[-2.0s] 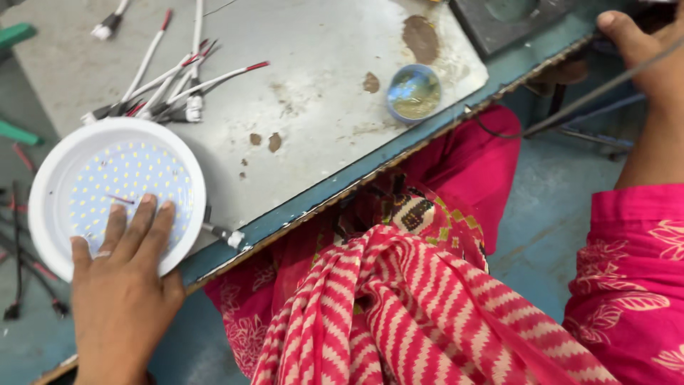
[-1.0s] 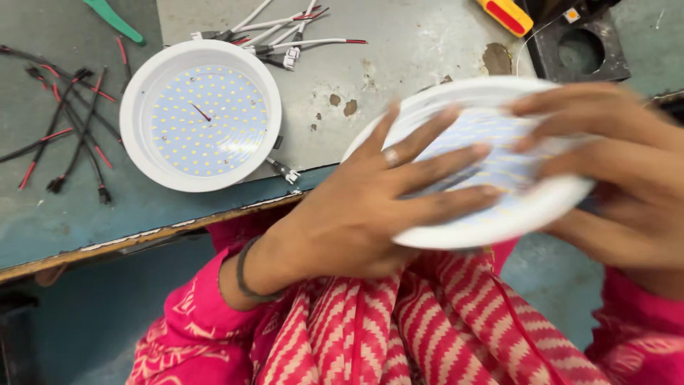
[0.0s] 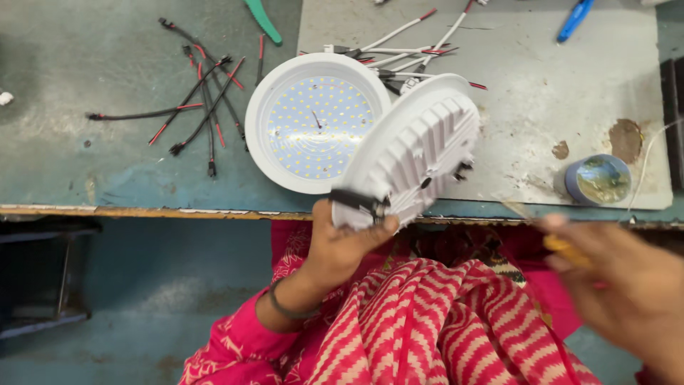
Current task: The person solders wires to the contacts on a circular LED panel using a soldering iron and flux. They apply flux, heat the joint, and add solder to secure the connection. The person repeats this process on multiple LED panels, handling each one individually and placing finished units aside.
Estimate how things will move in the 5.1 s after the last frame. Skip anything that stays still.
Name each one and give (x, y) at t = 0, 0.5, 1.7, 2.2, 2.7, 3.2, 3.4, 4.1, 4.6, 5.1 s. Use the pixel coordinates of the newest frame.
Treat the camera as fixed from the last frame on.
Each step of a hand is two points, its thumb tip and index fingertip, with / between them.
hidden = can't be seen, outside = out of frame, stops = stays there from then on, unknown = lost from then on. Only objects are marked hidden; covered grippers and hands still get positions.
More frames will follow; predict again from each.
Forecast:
round white LED panel: (406, 155) (404, 178) (354, 155) (329, 156) (348, 159) (397, 175) (435, 203) (459, 214) (457, 219) (452, 225)
yellow-handled screwdriver: (556, 240) (488, 239) hidden hidden hidden hidden (592, 100) stops
white cable with connector: hidden hidden hidden hidden (669, 215) (566, 293) (527, 292) (514, 273) (507, 276) (508, 279)
left hand: (398, 219)/(396, 206) (401, 257)/(394, 243) (356, 244)/(351, 217) (333, 238)/(325, 208) (349, 239)/(297, 197) (380, 257)/(351, 214) (414, 271)/(406, 258) (439, 289)/(435, 277) (437, 296)/(433, 287) (436, 302)/(429, 298)
right hand: (553, 261)/(558, 214) (504, 268)/(476, 230) (591, 91)/(587, 83) unknown

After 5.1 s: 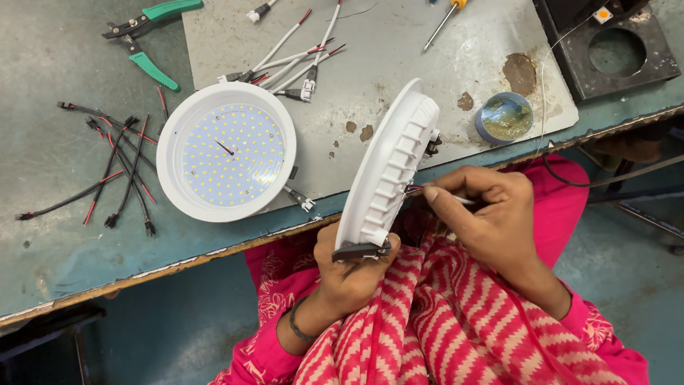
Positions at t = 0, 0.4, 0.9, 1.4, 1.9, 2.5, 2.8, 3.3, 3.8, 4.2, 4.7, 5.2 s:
round white LED panel: (387, 168) (385, 168) (387, 170) (487, 211) (481, 203) (396, 150) (403, 152) (488, 191) (482, 187) (474, 181) (462, 174) (442, 169)
left hand: (396, 241)/(390, 239) (395, 241)/(389, 235) (396, 243)/(390, 239) (447, 280)/(475, 263) (447, 274)/(479, 258) (400, 223)/(398, 218) (406, 226)/(403, 219) (452, 255)/(483, 241) (457, 260)/(483, 238) (451, 252)/(475, 229) (440, 242)/(470, 219) (428, 243)/(449, 209)
right hand: (432, 192)/(433, 194) (425, 191)/(431, 193) (422, 190)/(427, 193) (518, 206)/(468, 182) (508, 199)/(477, 188) (440, 178)/(448, 182) (435, 182)/(445, 186) (521, 187)/(470, 163) (519, 188)/(471, 170) (506, 191)/(468, 172) (486, 183)/(461, 165) (444, 196)/(441, 164)

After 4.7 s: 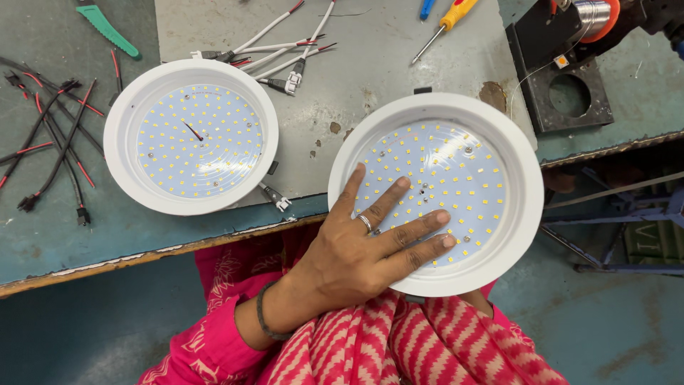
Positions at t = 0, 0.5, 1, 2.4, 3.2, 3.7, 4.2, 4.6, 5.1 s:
round white LED panel: (436, 195) (417, 188) (382, 135) (355, 175) (357, 177) (353, 178) (361, 178) (353, 179) (354, 178)
left hand: (417, 261)/(449, 241) (403, 261)/(429, 229) (342, 202)/(392, 174) (351, 181)/(337, 171) (343, 164)/(338, 165) (321, 149)/(318, 160) (328, 175)/(337, 167) (328, 164)/(336, 142) (338, 170)/(333, 158)
right hand: (453, 205)/(430, 185) (413, 213)/(413, 182) (465, 159)/(460, 148) (383, 203)/(376, 189) (369, 229)/(372, 204) (362, 254)/(369, 210) (350, 236)/(353, 229) (344, 239)/(339, 229) (361, 244)/(382, 221)

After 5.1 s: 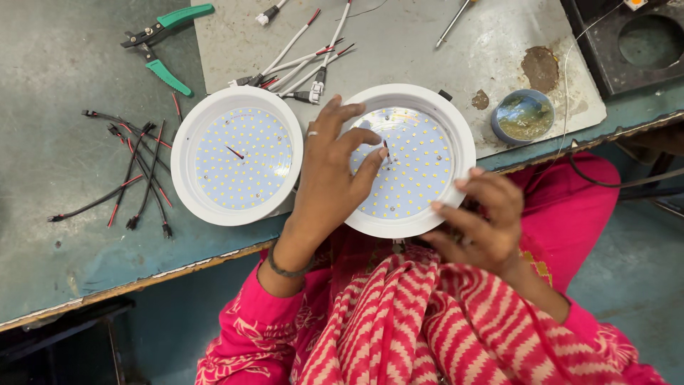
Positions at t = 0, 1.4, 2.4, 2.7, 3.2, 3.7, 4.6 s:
round white LED panel: (400, 160) (384, 130) (390, 155) (396, 153) (392, 155) (384, 159) (369, 149)
left hand: (381, 154)/(375, 142) (376, 127)/(365, 123) (378, 154)/(367, 148) (379, 143)/(369, 141) (381, 162)/(393, 153) (382, 163)/(376, 161) (365, 152)/(360, 147)
right hand: (417, 232)/(437, 204) (416, 188)/(418, 176) (431, 206)/(431, 203) (429, 206)/(431, 204) (422, 212)/(422, 208) (427, 231)/(445, 196) (476, 156)/(544, 84)

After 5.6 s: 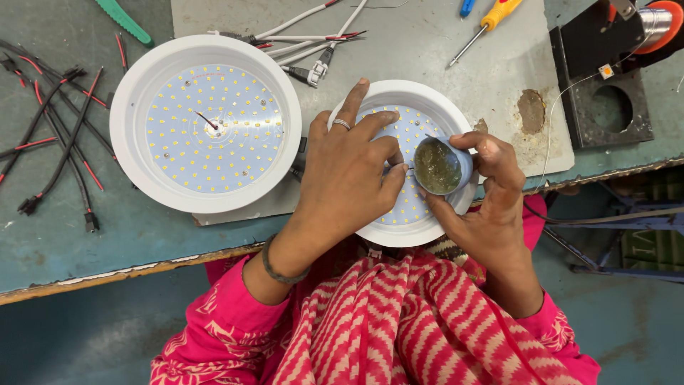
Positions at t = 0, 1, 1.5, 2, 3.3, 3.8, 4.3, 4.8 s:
round white LED panel: (400, 163) (398, 174) (395, 183) (399, 204) (400, 177) (390, 187) (392, 188) (401, 180)
small blue flux tub: (441, 166) (528, 144) (531, 140) stops
left hand: (398, 170)/(390, 162) (397, 178)/(382, 173) (389, 187)/(378, 181) (378, 201)/(372, 193) (386, 183)/(379, 182) (380, 192)/(373, 190) (382, 193)/(376, 191) (388, 186)/(382, 186)
right hand: (422, 187)/(485, 147) (501, 169)/(615, 140) (463, 243)/(490, 196) (425, 279)/(439, 257) (606, 188)/(608, 177) (668, 119)/(649, 123) unknown

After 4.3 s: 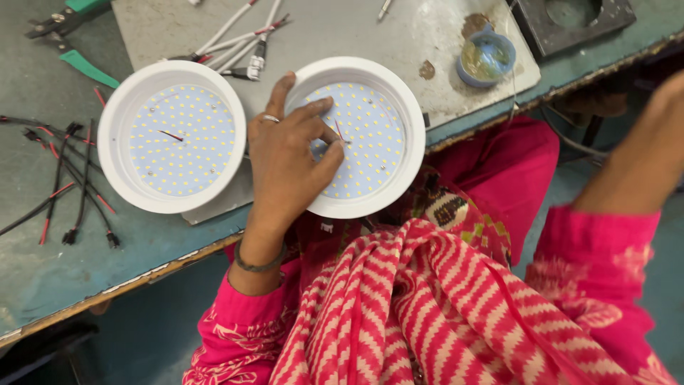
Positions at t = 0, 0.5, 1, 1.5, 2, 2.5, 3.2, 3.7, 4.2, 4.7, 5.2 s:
round white LED panel: (345, 137) (352, 127) stops
blue soldering iron: hidden (525, 110) (498, 109) (487, 121) (504, 117) (492, 118) (502, 115) (492, 116) (498, 116) (504, 113) (479, 75)
left hand: (337, 144)/(332, 144) (341, 135)/(336, 138) (338, 132)/(333, 133) (337, 132)/(333, 134) (337, 134)/(333, 135) (337, 133)/(334, 131) stops

